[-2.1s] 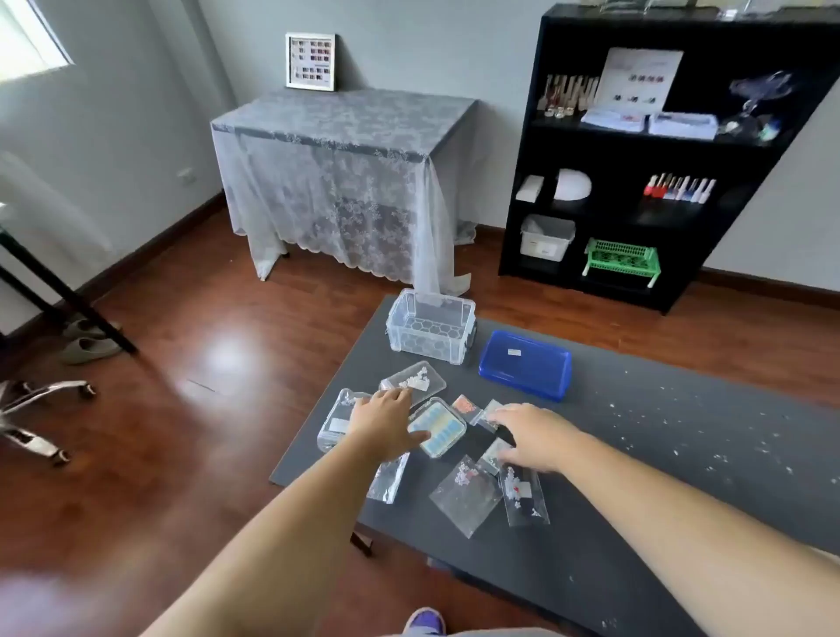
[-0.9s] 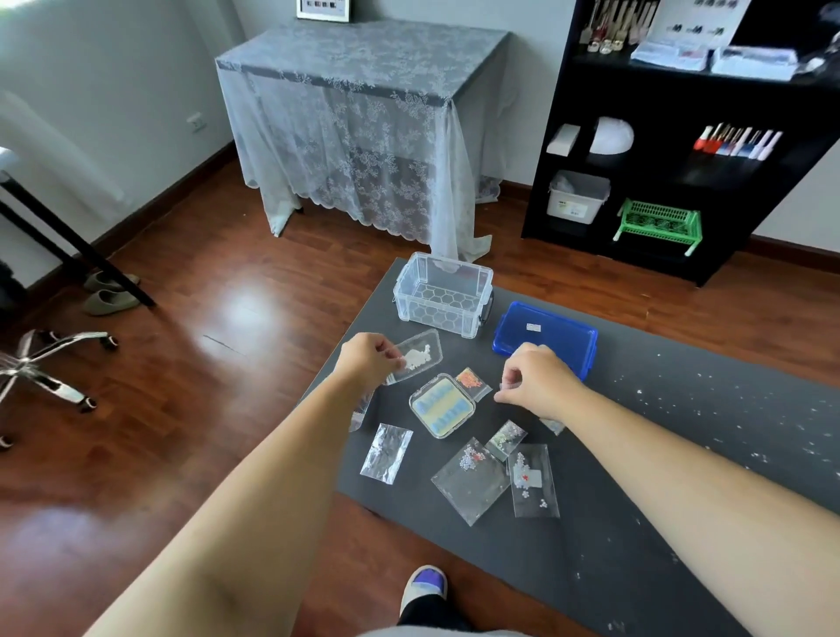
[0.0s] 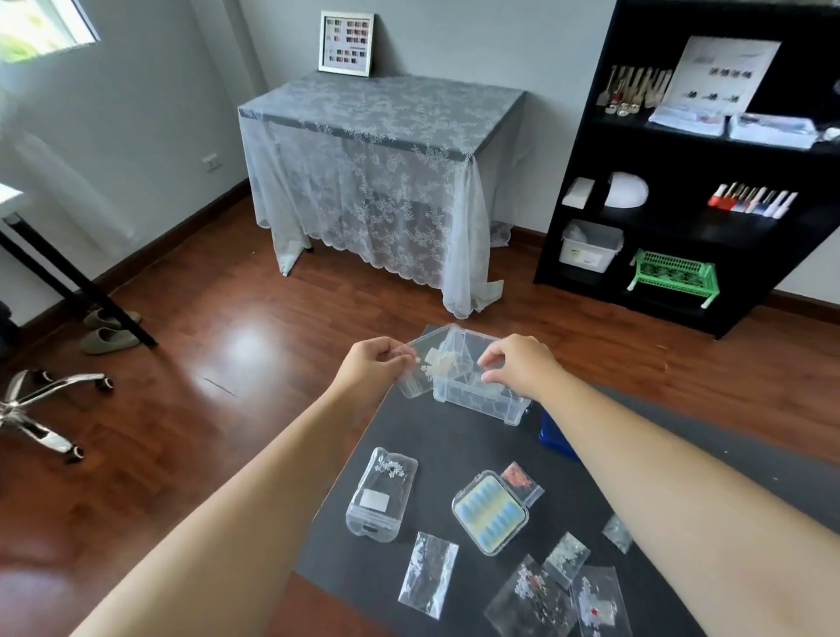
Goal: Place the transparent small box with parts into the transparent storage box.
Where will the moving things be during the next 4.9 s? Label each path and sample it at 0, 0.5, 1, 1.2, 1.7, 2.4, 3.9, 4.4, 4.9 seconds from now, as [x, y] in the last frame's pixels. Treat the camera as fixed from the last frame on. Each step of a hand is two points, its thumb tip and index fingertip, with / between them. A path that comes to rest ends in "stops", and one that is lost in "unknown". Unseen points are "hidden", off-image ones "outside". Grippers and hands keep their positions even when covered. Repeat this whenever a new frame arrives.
small clear parts box with white label: [433, 361] [490, 361] [486, 387] [486, 387] [486, 387] [486, 387] hidden hidden hidden
clear case of blue and yellow nail tips: [490, 512] [490, 512] [490, 512] [490, 512] [487, 513] [482, 512] [485, 379] stops
tiny packet of orange pieces: [521, 483] [521, 483] [521, 483] [521, 483] [520, 478] [540, 467] hidden hidden hidden
left hand: [407, 362]/[417, 361] [471, 336]/[480, 336] [488, 357]/[489, 336] [485, 422]/[487, 404] [470, 548]/[496, 467] [476, 516]/[472, 478] [479, 359]/[471, 345] [520, 433]/[523, 423] [567, 555]/[583, 518]
right hand: [480, 374]/[478, 367] [515, 389]/[529, 343] [548, 375]/[546, 361] [564, 427]/[556, 424] [525, 494]/[515, 460] [552, 466]/[538, 476] [508, 394]/[522, 350] [603, 421]/[586, 415] [635, 544]/[605, 508]

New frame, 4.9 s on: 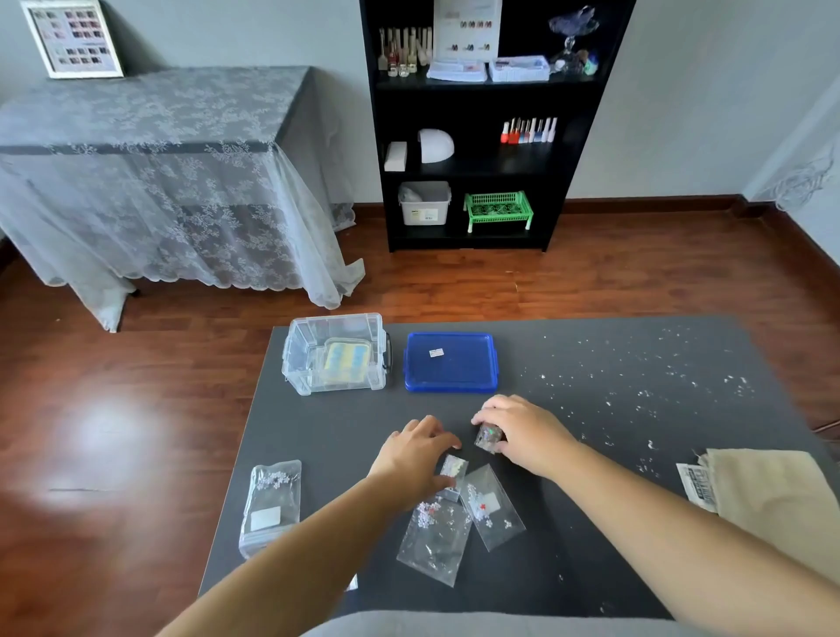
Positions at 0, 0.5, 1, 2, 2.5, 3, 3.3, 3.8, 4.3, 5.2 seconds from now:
small packet of silver glitter: [451, 474] [437, 473] [353, 408] hidden hidden hidden hidden hidden hidden hidden
tiny packet of iridescent beads: [488, 437] [500, 441] [391, 354] hidden hidden hidden hidden hidden hidden hidden
wide clear bag of flower charms: [434, 537] [434, 537] [434, 537] [434, 537] [434, 537] [443, 532] [419, 479] [305, 384] [264, 380] [339, 354]
labeled clear bag of red and white charms: [492, 507] [492, 507] [492, 507] [492, 507] [492, 507] [493, 502] [486, 460] [388, 355] [333, 351] hidden
left hand: [454, 475]/[459, 438] [431, 461]/[433, 459] [342, 407]/[339, 412] [318, 343]/[309, 325] [437, 527]/[422, 461] [441, 551]/[428, 504] [411, 497]/[404, 443] [308, 393]/[271, 348] [264, 381]/[239, 352] [317, 335]/[312, 326]
right hand: [501, 438]/[473, 422] [501, 443]/[506, 439] [380, 351]/[384, 348] [392, 354]/[393, 351] [469, 473]/[459, 446] [493, 518]/[486, 486] [485, 465]/[480, 447] [390, 363]/[395, 350] [330, 332]/[327, 343] [359, 367]/[365, 309]

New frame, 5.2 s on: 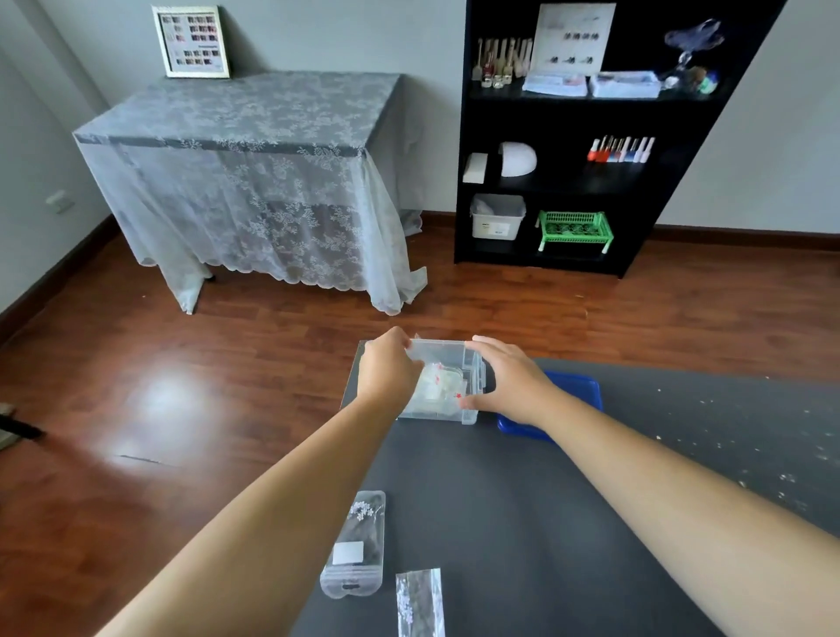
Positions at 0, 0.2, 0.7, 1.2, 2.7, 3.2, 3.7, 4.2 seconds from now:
small clear parts box with white label: [356, 544] [356, 544] [356, 544] [351, 547] [355, 395] [365, 380] [397, 357] [436, 383]
narrow shiny plastic bag: [420, 604] [420, 604] [420, 604] [421, 620] [424, 371] [430, 378] hidden hidden
left hand: [414, 361]/[410, 349] [416, 358]/[405, 357] [378, 398]/[373, 384] [368, 554]/[357, 481] [343, 368]/[347, 380] [350, 356]/[357, 363] [372, 346]/[363, 348] [421, 365]/[404, 345]
right hand: [457, 401]/[466, 338] [458, 402]/[466, 340] [453, 421]/[454, 388] [417, 620]/[413, 548] [444, 344]/[445, 352] [431, 352]/[434, 361] [456, 353]/[463, 342] [476, 386]/[474, 359]

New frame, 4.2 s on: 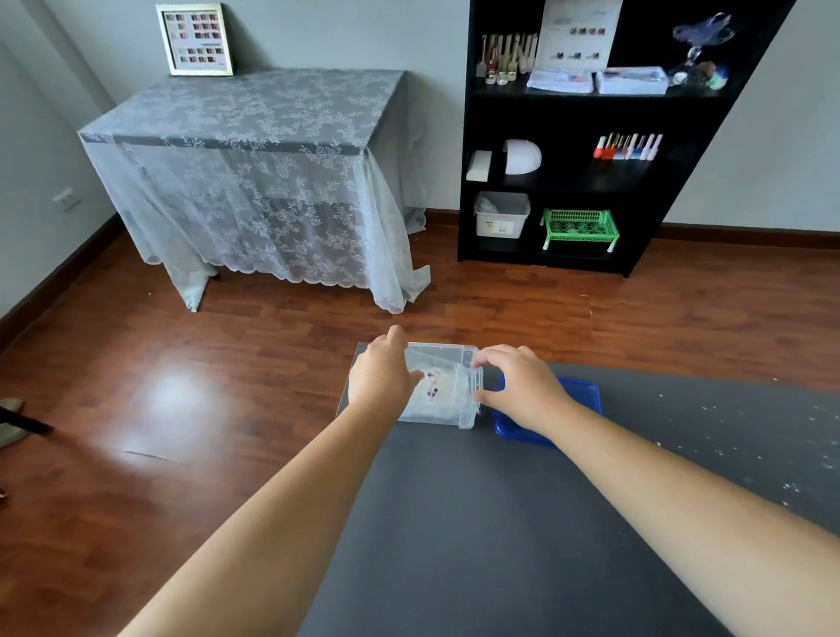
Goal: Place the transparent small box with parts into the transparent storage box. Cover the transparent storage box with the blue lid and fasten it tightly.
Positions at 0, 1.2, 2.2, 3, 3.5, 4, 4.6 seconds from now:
blue plastic lid: [549, 411] [559, 414] [517, 406] [428, 374] stops
left hand: [418, 369]/[401, 348] [546, 436]/[516, 401] [464, 412]/[454, 394] [378, 364]/[381, 361] [363, 358]/[374, 372] [377, 371]/[377, 366] [381, 373]/[374, 357]
right hand: [473, 391]/[471, 363] [598, 431]/[606, 398] [575, 395]/[575, 392] [474, 362]/[477, 364] [497, 373]/[491, 380] [482, 382]/[491, 373] [477, 385]/[485, 375]

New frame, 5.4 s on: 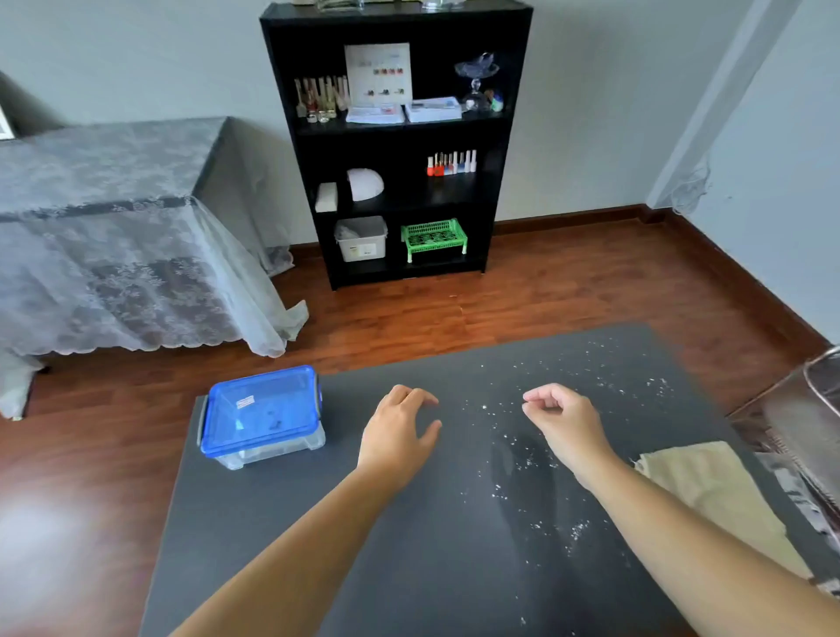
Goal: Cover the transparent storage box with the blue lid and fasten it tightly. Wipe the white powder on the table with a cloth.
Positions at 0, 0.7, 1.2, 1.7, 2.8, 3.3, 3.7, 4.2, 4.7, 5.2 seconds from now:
beige cloth: [717, 502] [757, 515] [741, 487] [712, 434] [655, 380] [670, 365] [663, 414] [551, 405] [559, 377] [639, 350]
left hand: [436, 418]/[434, 401] [563, 442]/[533, 418] [553, 446]/[531, 416] [554, 447]/[532, 416] [549, 444]/[531, 417] [549, 448]/[533, 417] [492, 428]/[468, 400] [455, 443]/[427, 417] [463, 444]/[427, 417] [464, 442]/[426, 418]
right hand: [526, 406]/[521, 402] [692, 527]/[683, 482] [662, 462]/[666, 425] [648, 431]/[653, 395] [606, 382]/[612, 355] [631, 362]/[642, 338] [633, 438]/[604, 405] [521, 436]/[495, 407] [517, 392]/[513, 362] [604, 347]/[614, 328]

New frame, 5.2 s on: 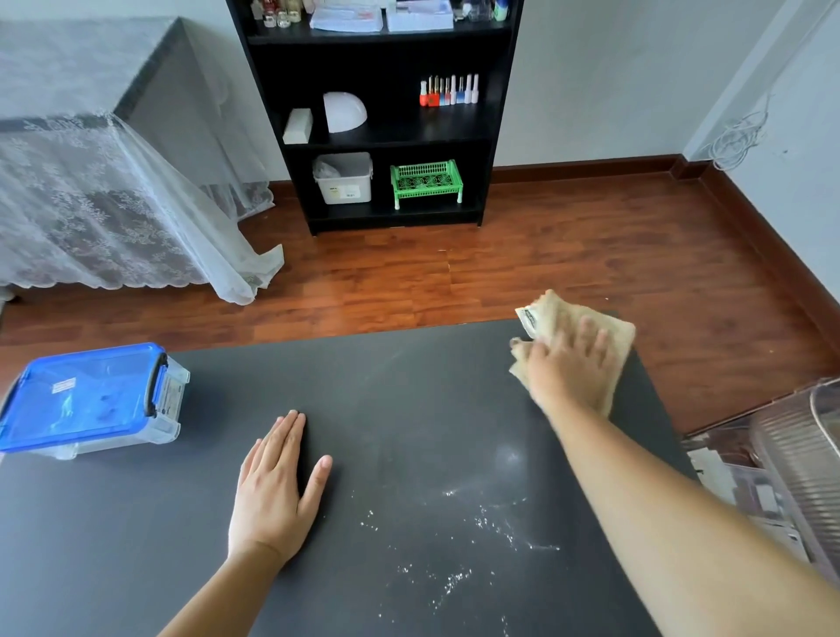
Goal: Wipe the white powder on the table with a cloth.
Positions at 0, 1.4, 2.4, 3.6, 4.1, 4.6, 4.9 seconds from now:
beige cloth: [574, 355] [445, 392] [341, 520] outside [515, 553] [461, 611] [554, 590]
left hand: [324, 455]/[299, 414] [256, 516]/[237, 471] [180, 547]/[179, 491] [148, 569]/[155, 510] [164, 562]/[157, 509] [167, 564]/[153, 509] [179, 565]/[161, 512]
right hand: [543, 340]/[564, 315] [406, 394]/[418, 352] [314, 558]/[296, 504] outside/[194, 633] [464, 527]/[495, 493] [429, 633]/[421, 570] [499, 562]/[534, 522]

